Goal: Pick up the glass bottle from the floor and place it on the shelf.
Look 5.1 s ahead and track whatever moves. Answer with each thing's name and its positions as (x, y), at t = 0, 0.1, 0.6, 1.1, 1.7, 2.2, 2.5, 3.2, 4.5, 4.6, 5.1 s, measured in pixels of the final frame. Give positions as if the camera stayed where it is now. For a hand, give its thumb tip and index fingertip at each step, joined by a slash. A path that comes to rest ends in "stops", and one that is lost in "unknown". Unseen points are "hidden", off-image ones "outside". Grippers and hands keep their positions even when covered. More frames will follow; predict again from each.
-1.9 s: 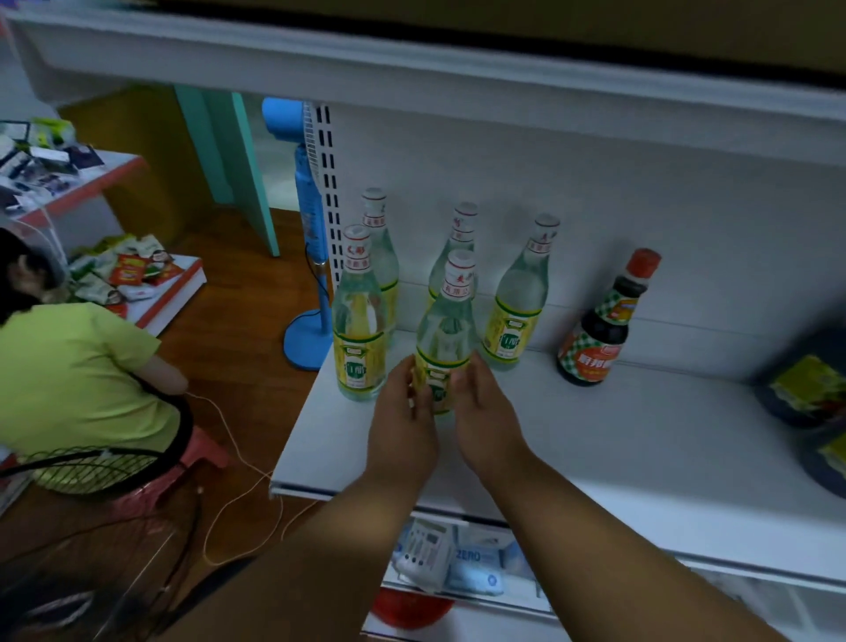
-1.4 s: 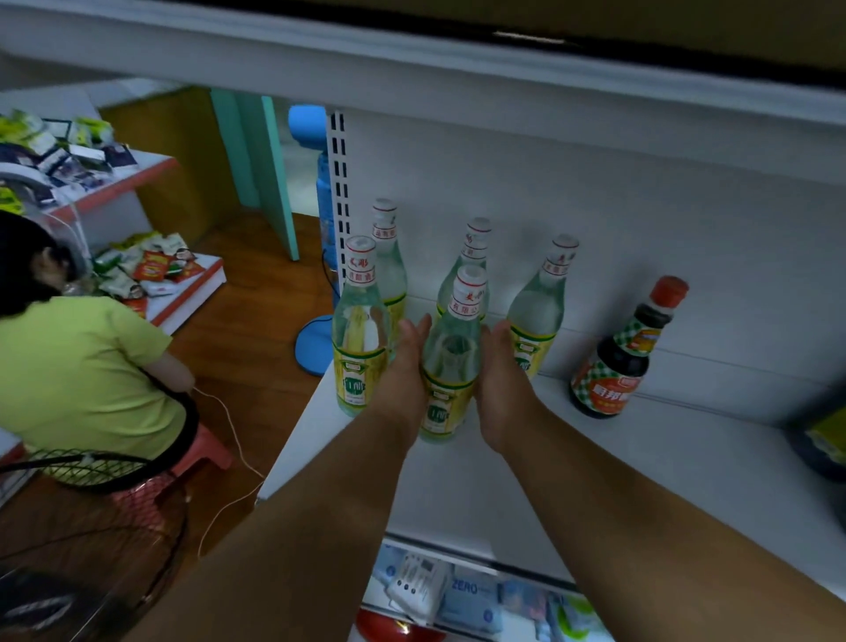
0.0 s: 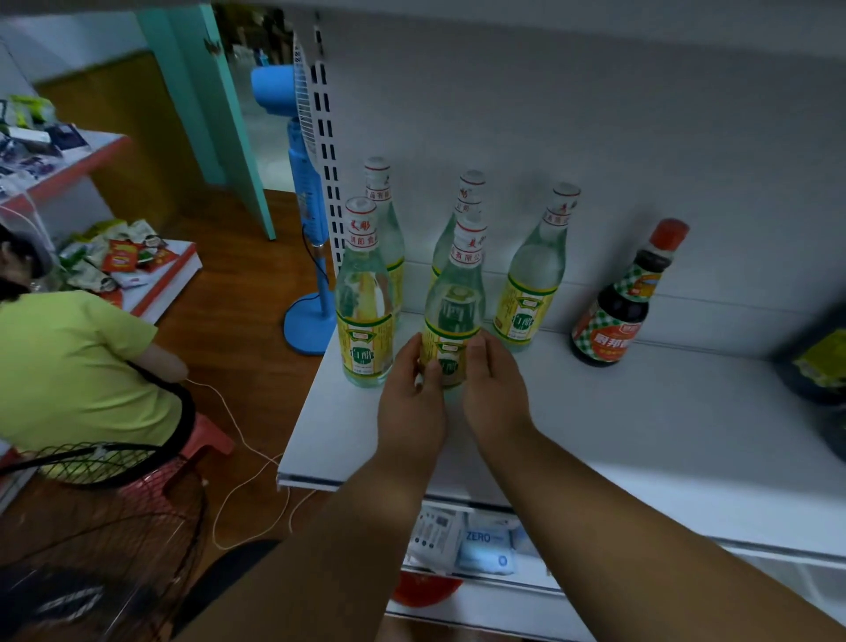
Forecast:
clear glass bottle with yellow label: (455, 307) (454, 307) (456, 288) stops
clear glass bottle with yellow label: hidden hidden hidden outside outside outside outside outside outside outside (690, 440)
clear glass bottle with yellow label: hidden hidden hidden outside outside outside outside outside outside outside (559, 502)
left hand: (433, 364)/(424, 332) (436, 364)/(423, 332) (431, 413)/(427, 382) outside/(391, 637) outside outside outside outside outside outside (605, 333)/(552, 364)
right hand: (477, 339)/(460, 329) (477, 338)/(462, 328) (489, 375)/(490, 361) (422, 609)/(431, 553) outside outside outside outside outside outside (676, 313)/(694, 339)

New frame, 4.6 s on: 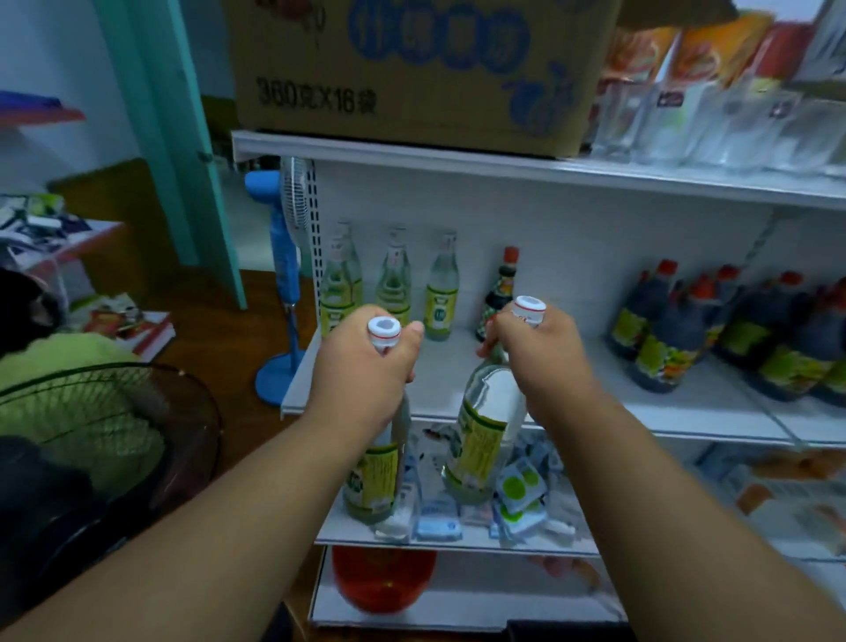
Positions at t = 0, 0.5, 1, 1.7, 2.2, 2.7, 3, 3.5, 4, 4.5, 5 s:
clear glass bottle with yellow label: (489, 410) (497, 332) (468, 326) (445, 310) stops
clear glass bottle with yellow label: (379, 434) (431, 350) (419, 346) (405, 340) (404, 341) (403, 341) (399, 331) (367, 337) (333, 331) stops
left hand: (414, 318)/(399, 346) (446, 273)/(427, 290) (424, 275)/(416, 288) (413, 281)/(400, 280) (412, 282)/(400, 279) (414, 280)/(400, 275) (413, 291)/(402, 282) (351, 345)/(346, 328) (317, 345)/(311, 335) (316, 343)/(306, 330) (317, 398)/(309, 385)
right hand: (494, 331)/(490, 343) (485, 271)/(494, 282) (457, 275)/(469, 282) (430, 331)/(453, 317) (432, 333)/(453, 323) (427, 332)/(453, 326) (433, 340)/(453, 342) (383, 347)/(383, 345) (344, 343)/(344, 349) (343, 338)/(342, 347) (340, 372)/(342, 371)

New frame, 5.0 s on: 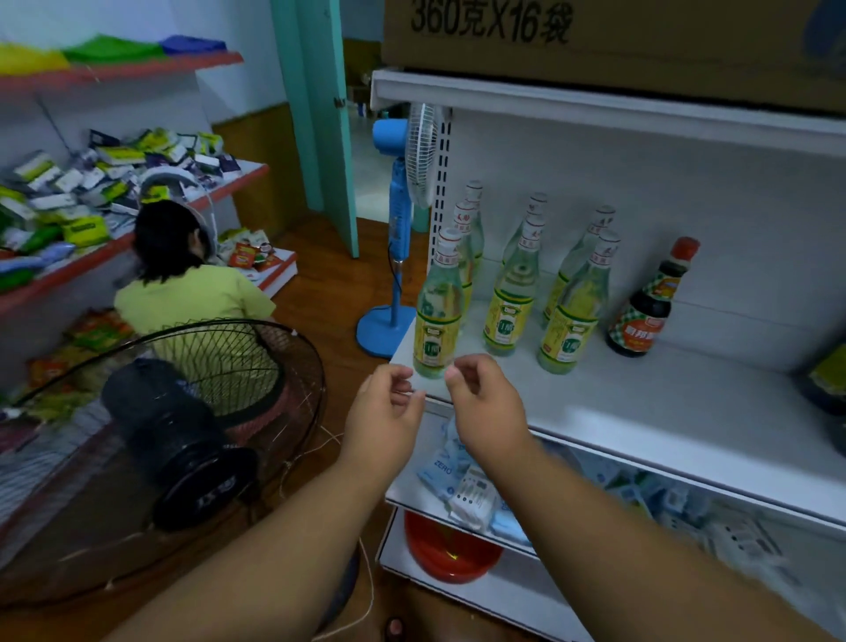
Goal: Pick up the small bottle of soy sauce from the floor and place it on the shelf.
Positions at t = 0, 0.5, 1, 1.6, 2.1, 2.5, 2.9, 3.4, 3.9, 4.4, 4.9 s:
small red-capped soy sauce bottle: (394, 627) (394, 627) (394, 627) outside outside outside outside outside outside hidden hidden
left hand: (420, 390)/(414, 372) (388, 561)/(401, 539) outside/(372, 639) outside outside outside outside (553, 601)/(542, 607) outside unknown
right hand: (449, 367)/(451, 365) (415, 529)/(424, 507) outside outside/(388, 627) outside outside outside (703, 613)/(696, 607) outside unknown

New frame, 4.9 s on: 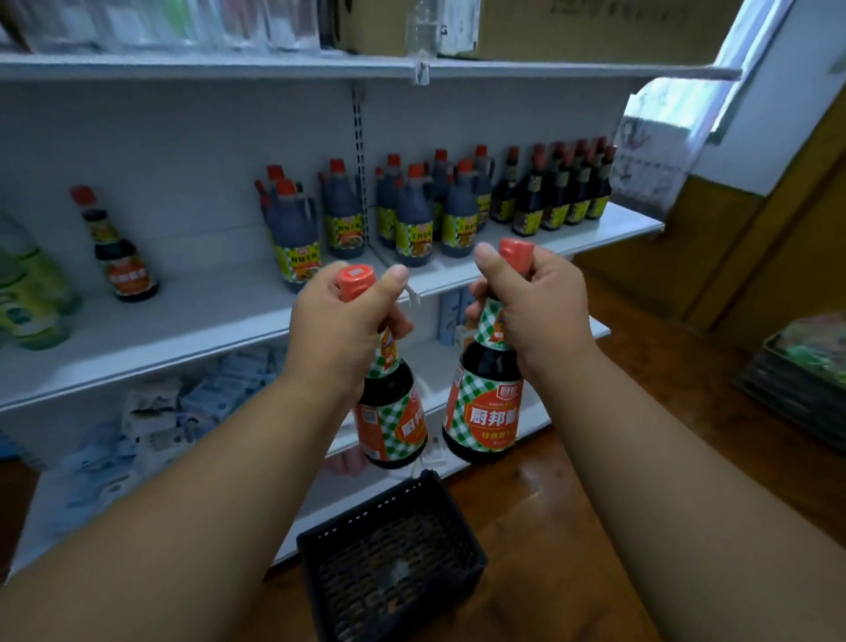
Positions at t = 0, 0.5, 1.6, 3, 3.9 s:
small red-capped soy sauce bottle: (489, 371) (407, 290) (230, 255) (243, 235) (243, 234)
small red-capped soy sauce bottle: (386, 387) (337, 319) (162, 254) (185, 240) (184, 240)
left hand: (400, 268)/(385, 290) (336, 212)/(332, 250) (176, 214)/(170, 225) (200, 270)/(168, 259) (205, 271)/(164, 273)
right hand: (480, 247)/(487, 271) (386, 192)/(402, 203) (205, 207)/(223, 215) (234, 257)/(258, 244) (235, 266)/(258, 255)

